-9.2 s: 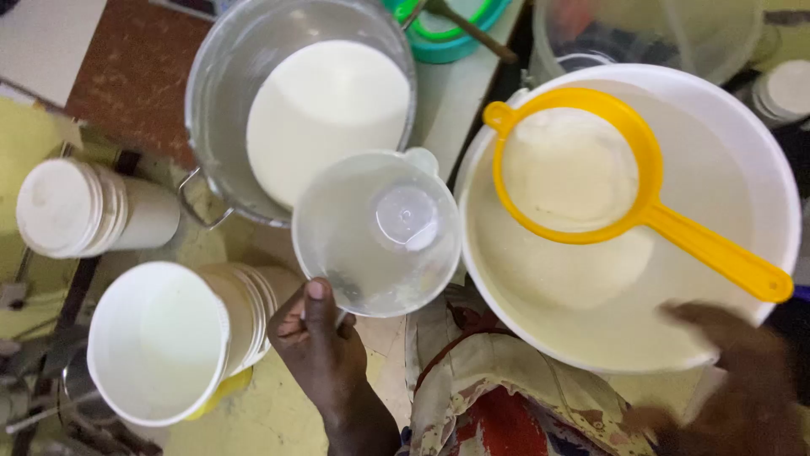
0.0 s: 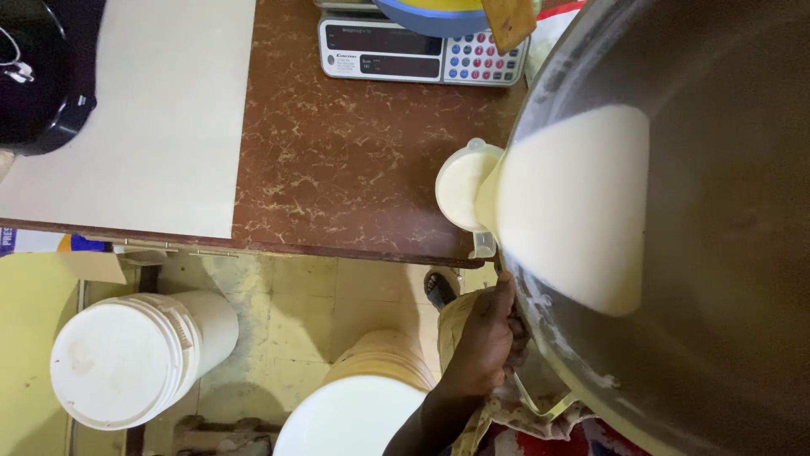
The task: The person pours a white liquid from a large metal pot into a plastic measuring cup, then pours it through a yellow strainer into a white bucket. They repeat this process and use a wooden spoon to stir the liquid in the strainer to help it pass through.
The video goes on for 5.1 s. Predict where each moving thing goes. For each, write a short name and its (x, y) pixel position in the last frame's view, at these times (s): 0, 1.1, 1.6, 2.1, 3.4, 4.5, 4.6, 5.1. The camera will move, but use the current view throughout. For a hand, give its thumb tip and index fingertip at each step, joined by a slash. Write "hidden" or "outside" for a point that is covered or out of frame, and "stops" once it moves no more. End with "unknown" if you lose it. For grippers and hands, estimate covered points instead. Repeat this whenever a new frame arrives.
large metal pot: (664, 222) (711, 194) (707, 185) (650, 193) (701, 181) stops
clear plastic measuring cup: (471, 190) (471, 190) (471, 190) (471, 190) (443, 211) outside outside outside
left hand: (504, 271)/(511, 313) (548, 251)/(551, 300) (565, 229)/(550, 244) (481, 219)/(452, 235) (412, 264)/(384, 255) outside outside outside

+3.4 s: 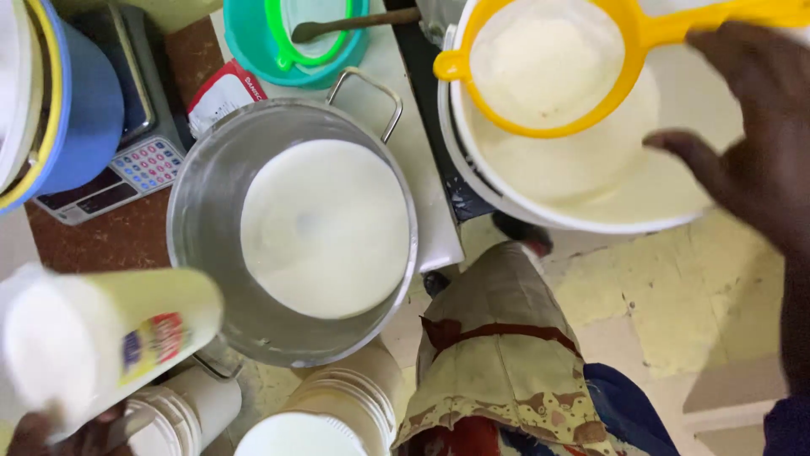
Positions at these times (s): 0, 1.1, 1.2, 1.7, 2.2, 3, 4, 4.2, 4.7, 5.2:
clear plastic measuring cup: (101, 339) (549, 118) (551, 111) (563, 75) (577, 68) (556, 60) (514, 51) (505, 50) (513, 26) outside
yellow plastic strainer: (554, 57) (563, 79) (560, 74) (560, 72) (561, 68) (555, 86) (560, 61) (559, 50) (561, 48) (570, 47)
left hand: (20, 420)/(48, 400) (482, 178)/(485, 253) (481, 170)/(487, 248) (497, 134)/(500, 214) (512, 118)/(513, 194) (493, 101)/(497, 179) (506, 76)/(509, 153) (513, 73)/(511, 140) (561, 51)/(560, 122) (619, 31)/(593, 111)
right hand: (644, 135)/(694, 39) (672, 45)/(647, 13) (669, 42)/(649, 9) (667, 39)/(648, 5) (668, 41)/(649, 4) (655, 57)/(630, 24) (660, 37)/(642, 3) (662, 31)/outside stops

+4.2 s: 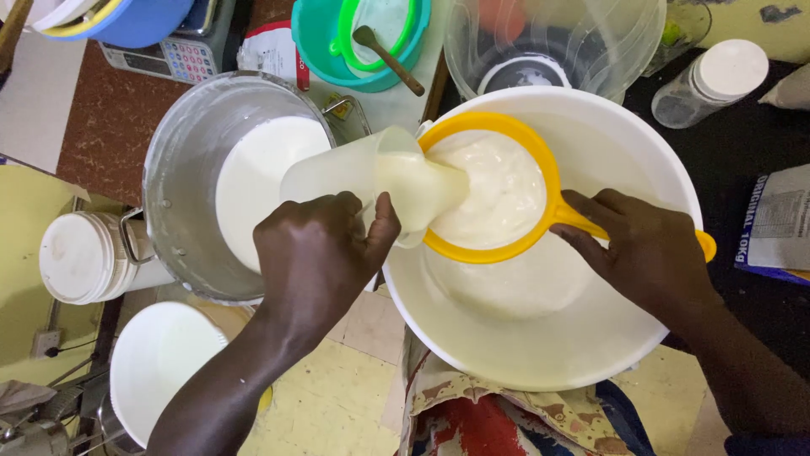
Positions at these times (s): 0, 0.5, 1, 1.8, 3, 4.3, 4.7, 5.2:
clear plastic measuring cup: (364, 184) (360, 176) (383, 136) (143, 286) (179, 342) (193, 336) (196, 340) (190, 344)
yellow plastic strainer: (496, 189) (499, 189) (503, 194) (485, 197) (485, 196) (482, 218) (483, 207) (486, 202)
left hand: (382, 198)/(346, 243) (413, 207)/(373, 256) (439, 224)/(385, 266) (95, 371)/(169, 391) (128, 427)/(155, 398) (186, 400)/(139, 417) (141, 428)/(178, 415) (132, 438)/(155, 417)
right hand: (560, 230)/(568, 193) (562, 229)/(569, 193) (560, 232)/(566, 193) (561, 234)/(564, 195) (559, 239)/(567, 199) (556, 257)/(560, 216) (560, 250)/(572, 208) (560, 243)/(574, 203)

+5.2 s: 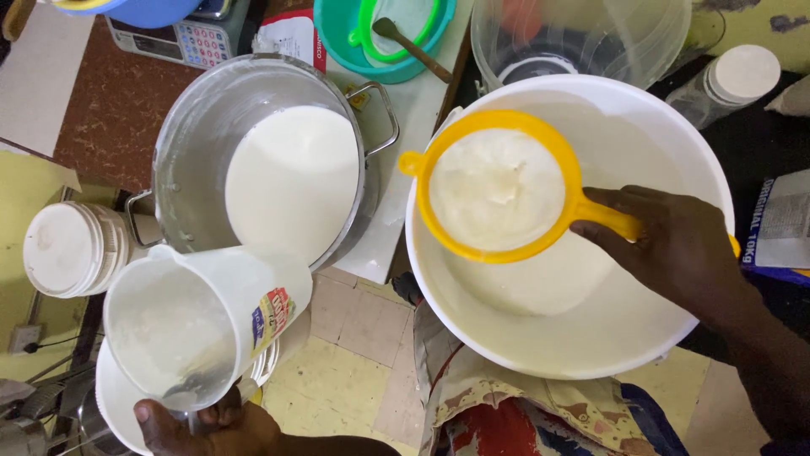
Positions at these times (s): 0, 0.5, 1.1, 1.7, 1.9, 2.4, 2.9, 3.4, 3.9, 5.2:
clear plastic measuring cup: (204, 320) (208, 321) (208, 333) (204, 331) (210, 330) (208, 327) (211, 328) (221, 313) (221, 314) (136, 319)
yellow plastic strainer: (505, 189) (500, 199) (502, 192) (498, 195) (499, 195) (495, 213) (499, 203) (503, 192) (510, 199) (539, 175)
left hand: (145, 412)/(165, 394) (193, 403)/(159, 417) (209, 432)/(148, 433) (184, 423)/(150, 434) (204, 397)/(156, 428) (202, 412)/(162, 422) (212, 422)/(157, 419) (206, 398)/(169, 409) (190, 400)/(171, 409) (91, 399)/(80, 389)
right hand: (580, 230)/(592, 191) (579, 241)/(589, 200) (583, 243)/(594, 200) (576, 241)/(585, 200) (578, 239)/(588, 200) (576, 250)/(577, 210) (578, 243)/(587, 202) (578, 245)/(587, 206) (598, 224)/(597, 181) (622, 241)/(662, 158)

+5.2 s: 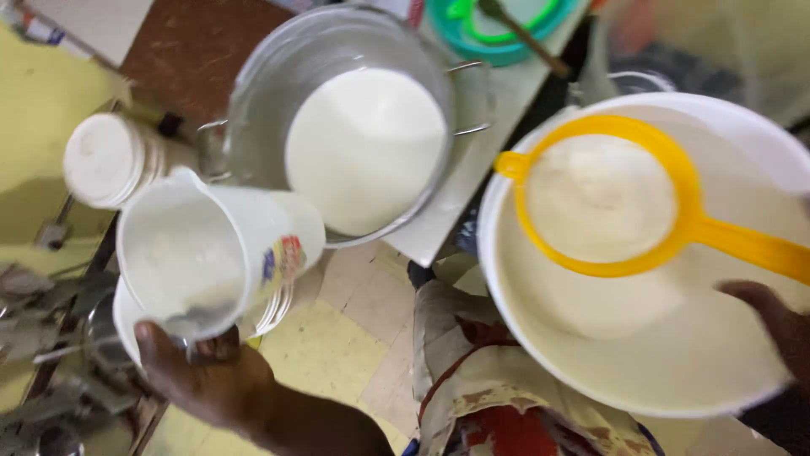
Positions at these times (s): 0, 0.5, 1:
clear plastic measuring cup: (213, 251) (110, 127) (195, 77)
left hand: (165, 320)/(152, 306) (91, 166)/(126, 178) (189, 100)/(203, 111)

